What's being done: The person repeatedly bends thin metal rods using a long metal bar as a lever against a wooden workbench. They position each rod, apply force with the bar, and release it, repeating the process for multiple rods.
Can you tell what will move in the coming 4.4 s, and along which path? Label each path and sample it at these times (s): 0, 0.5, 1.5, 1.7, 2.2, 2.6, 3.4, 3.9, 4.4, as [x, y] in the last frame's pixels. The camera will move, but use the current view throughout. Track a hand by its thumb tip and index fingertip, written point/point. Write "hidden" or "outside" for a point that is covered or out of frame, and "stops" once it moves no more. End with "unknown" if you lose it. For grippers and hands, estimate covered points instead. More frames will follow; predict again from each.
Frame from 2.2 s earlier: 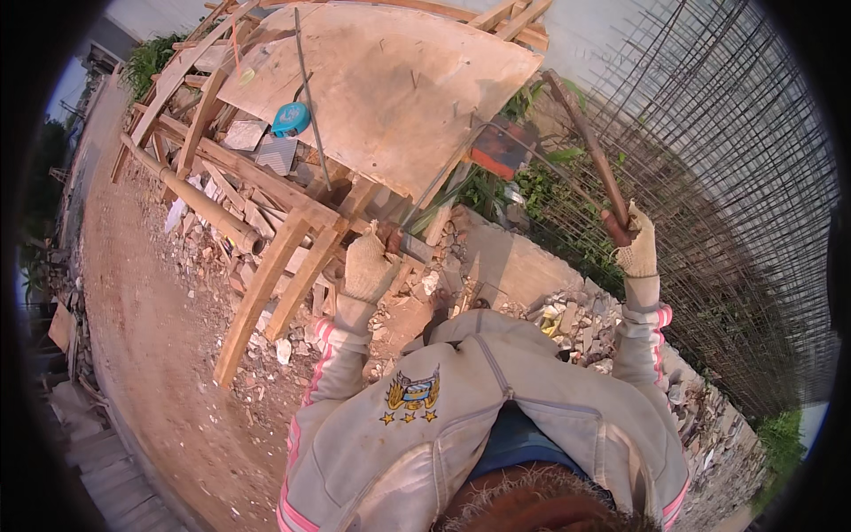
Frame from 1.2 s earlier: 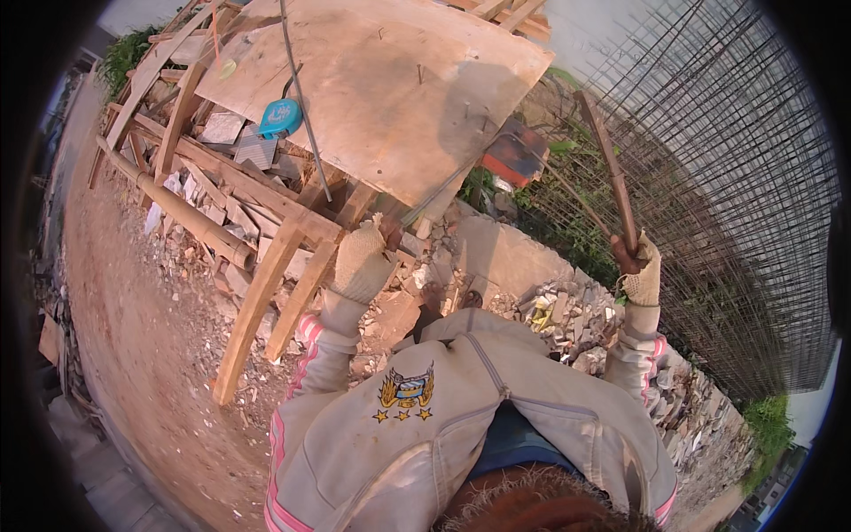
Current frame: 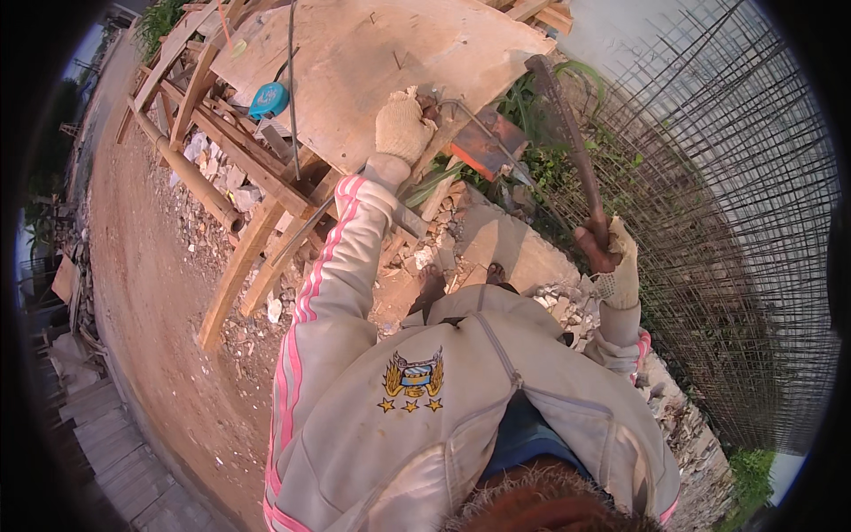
long rusty metal bending bar: [594, 206] [626, 215] [617, 174] [616, 168] [621, 178] [612, 191] [540, 276] [552, 277] [536, 286]
thin bent metal rod: [472, 117] [470, 116] [476, 122] [473, 118] [476, 116] [478, 115] [506, 116] [506, 120] [513, 118]
left hand: [425, 119]/[427, 104] [420, 116]/[416, 100] [423, 121]/[414, 97] [420, 120]/[410, 102] [425, 111]/[420, 97] [429, 112]/[423, 97] [465, 111]/[460, 101] [455, 107]/[449, 84] [467, 102]/[460, 92]
right hand: [583, 233]/[591, 233] [633, 225]/[648, 236] [623, 179]/[632, 177] [624, 179]/[632, 176] [619, 185]/[632, 184] [615, 198]/[627, 198] [532, 288]/[549, 306] [544, 287]/[564, 300] [523, 279]/[548, 300]

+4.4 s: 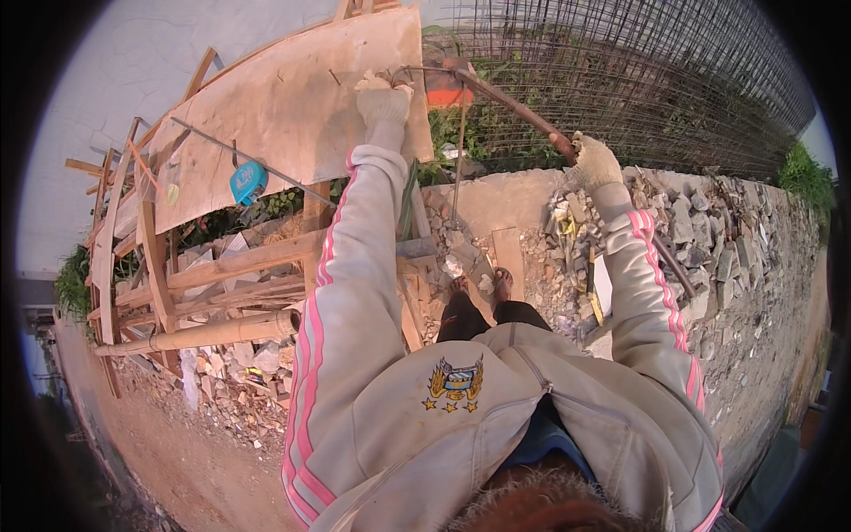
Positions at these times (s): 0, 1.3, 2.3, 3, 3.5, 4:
long rusty metal bending bar: [561, 141] [559, 147] [476, 109] outside outside outside
left hand: [398, 85]/[385, 84] [450, 191]/[449, 199] [343, 125]/[353, 112] outside outside [397, 12]/[394, 12]
right hand: [552, 138]/[575, 148] [556, 145]/[577, 151] [487, 125]/[468, 108] outside outside outside

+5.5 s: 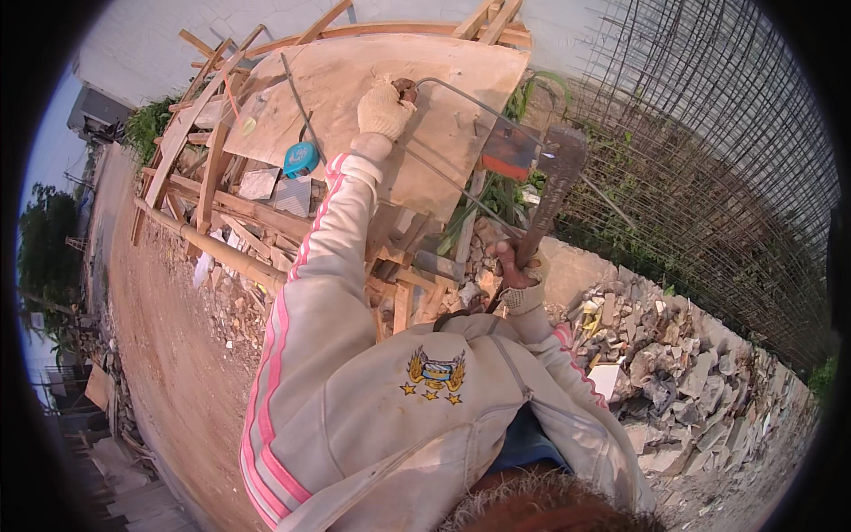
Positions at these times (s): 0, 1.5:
long rusty metal bending bar: [532, 239] [678, 207]
thin bent metal rod: [423, 81] [413, 110]
left hand: [411, 98]/[411, 92] [407, 123]/[390, 111]
right hand: [496, 243]/[499, 243] [682, 217]/[669, 228]

